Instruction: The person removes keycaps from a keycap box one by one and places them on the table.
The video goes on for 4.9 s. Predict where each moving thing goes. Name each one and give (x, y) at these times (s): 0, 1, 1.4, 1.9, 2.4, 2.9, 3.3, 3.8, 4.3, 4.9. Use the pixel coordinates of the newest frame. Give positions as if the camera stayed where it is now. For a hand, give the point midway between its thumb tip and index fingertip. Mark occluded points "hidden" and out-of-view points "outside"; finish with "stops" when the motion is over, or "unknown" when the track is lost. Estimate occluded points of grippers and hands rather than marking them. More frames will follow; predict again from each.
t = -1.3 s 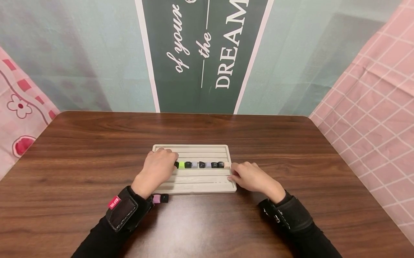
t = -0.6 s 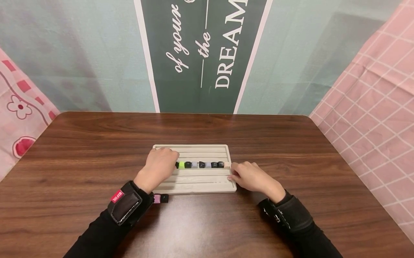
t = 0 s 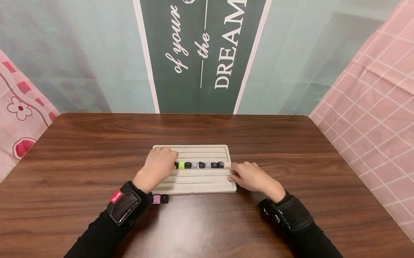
black keycap: (176, 165) (174, 168) (174, 172) (175, 178) (176, 187) hidden hidden hidden hidden hidden
left hand: (176, 164) (175, 170) (175, 174) (176, 180) (175, 190) (176, 199) (175, 203) (174, 204) (174, 202) (175, 198)

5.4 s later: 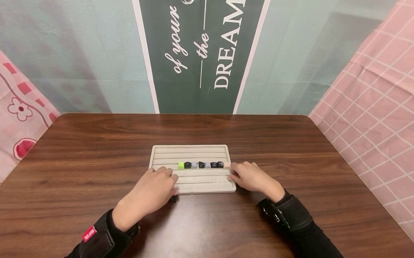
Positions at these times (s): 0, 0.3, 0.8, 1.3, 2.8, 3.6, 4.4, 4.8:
left hand: (177, 191) (177, 185) (180, 177) (184, 167) (183, 164) (180, 162) stops

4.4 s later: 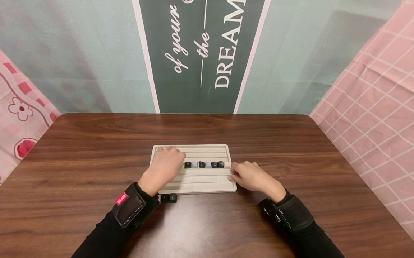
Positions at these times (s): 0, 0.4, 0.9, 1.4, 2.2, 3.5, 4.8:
lime green keycap: (184, 166) (183, 169) (184, 175) (186, 181) (185, 191) (184, 200) (181, 198)
left hand: (179, 164) (180, 165) (180, 172) (183, 181) (183, 191) (184, 200) (173, 184)

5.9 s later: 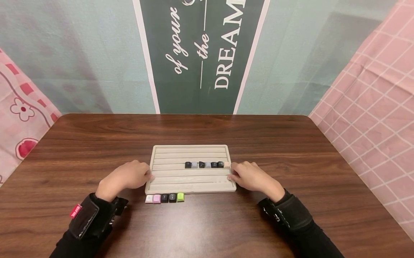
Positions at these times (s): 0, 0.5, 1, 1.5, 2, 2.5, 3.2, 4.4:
right hand: (237, 179) (237, 179) (236, 180) (237, 179) (237, 179) (236, 179) (227, 169) (202, 169)

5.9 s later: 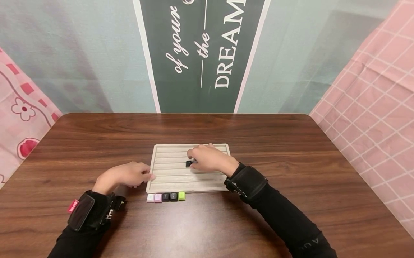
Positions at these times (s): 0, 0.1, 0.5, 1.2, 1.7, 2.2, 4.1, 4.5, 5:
black keycap: (189, 164) (189, 164) (189, 164) (188, 164) (188, 164) (187, 162) (190, 196) stops
right hand: (193, 165) (192, 165) (193, 166) (194, 166) (193, 165) (192, 166) (197, 199) stops

